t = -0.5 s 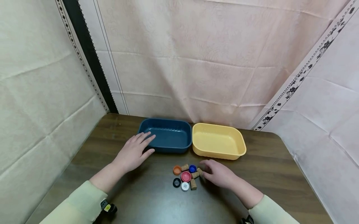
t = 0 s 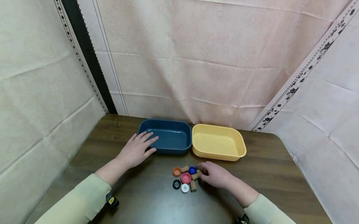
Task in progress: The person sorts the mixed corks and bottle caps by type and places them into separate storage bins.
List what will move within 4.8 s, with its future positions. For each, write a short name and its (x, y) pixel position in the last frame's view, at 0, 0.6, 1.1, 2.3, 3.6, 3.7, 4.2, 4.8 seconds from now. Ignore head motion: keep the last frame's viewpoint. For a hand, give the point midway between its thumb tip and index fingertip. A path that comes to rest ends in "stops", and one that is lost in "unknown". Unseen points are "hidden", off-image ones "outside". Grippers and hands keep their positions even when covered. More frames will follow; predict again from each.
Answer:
tan cork: (200, 174) (200, 173) (201, 173) (201, 161) (175, 130) (173, 130) (170, 132) (168, 135)
right hand: (196, 172) (196, 173) (198, 174) (198, 162) (173, 129) (171, 129) (167, 130) (167, 134)

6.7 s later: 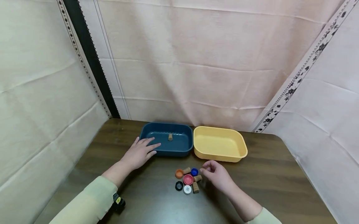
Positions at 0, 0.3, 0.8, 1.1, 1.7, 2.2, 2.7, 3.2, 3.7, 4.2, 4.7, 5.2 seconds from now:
tan cork: (197, 178) (197, 178) (197, 178) (197, 178) (198, 176) (199, 172) (195, 164) (190, 153) (184, 138) (177, 133) (177, 134) hidden
right hand: (200, 168) (200, 172) (196, 177) (195, 178) (197, 176) (197, 172) (194, 165) (189, 152) (183, 137) (176, 132) (175, 135) (175, 136)

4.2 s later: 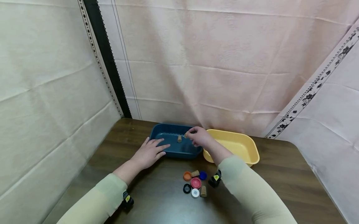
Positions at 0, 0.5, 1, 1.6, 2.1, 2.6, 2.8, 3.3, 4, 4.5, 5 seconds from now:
right hand: (186, 134) (185, 136) (184, 138) (184, 135) (186, 128) (196, 144) (202, 156) (209, 170) (200, 187) (198, 190) (199, 192)

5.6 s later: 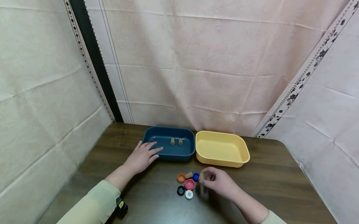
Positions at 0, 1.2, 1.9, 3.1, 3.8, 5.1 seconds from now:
tan cork: (201, 177) (183, 141) (170, 134) (169, 136) stops
right hand: (199, 178) (181, 142) (167, 134) (166, 134) (171, 126) (195, 166)

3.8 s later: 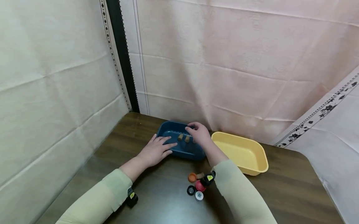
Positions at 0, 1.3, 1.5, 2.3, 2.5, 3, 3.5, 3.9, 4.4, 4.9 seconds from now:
blue bottle cap: (208, 182) (208, 182) (208, 182) (208, 181) (209, 181) (209, 181) (212, 181) (216, 176) (220, 167) (224, 152)
right hand: (186, 127) (209, 174) (208, 179) (207, 183) (207, 183) (207, 183) (210, 182) (214, 178) (218, 168) (223, 153)

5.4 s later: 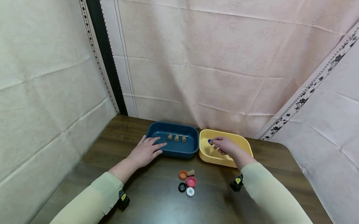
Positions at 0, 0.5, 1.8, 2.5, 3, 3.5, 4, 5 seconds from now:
right hand: (209, 143) (210, 144) (212, 137) (211, 148) (206, 172) (200, 181) (190, 189) (187, 195)

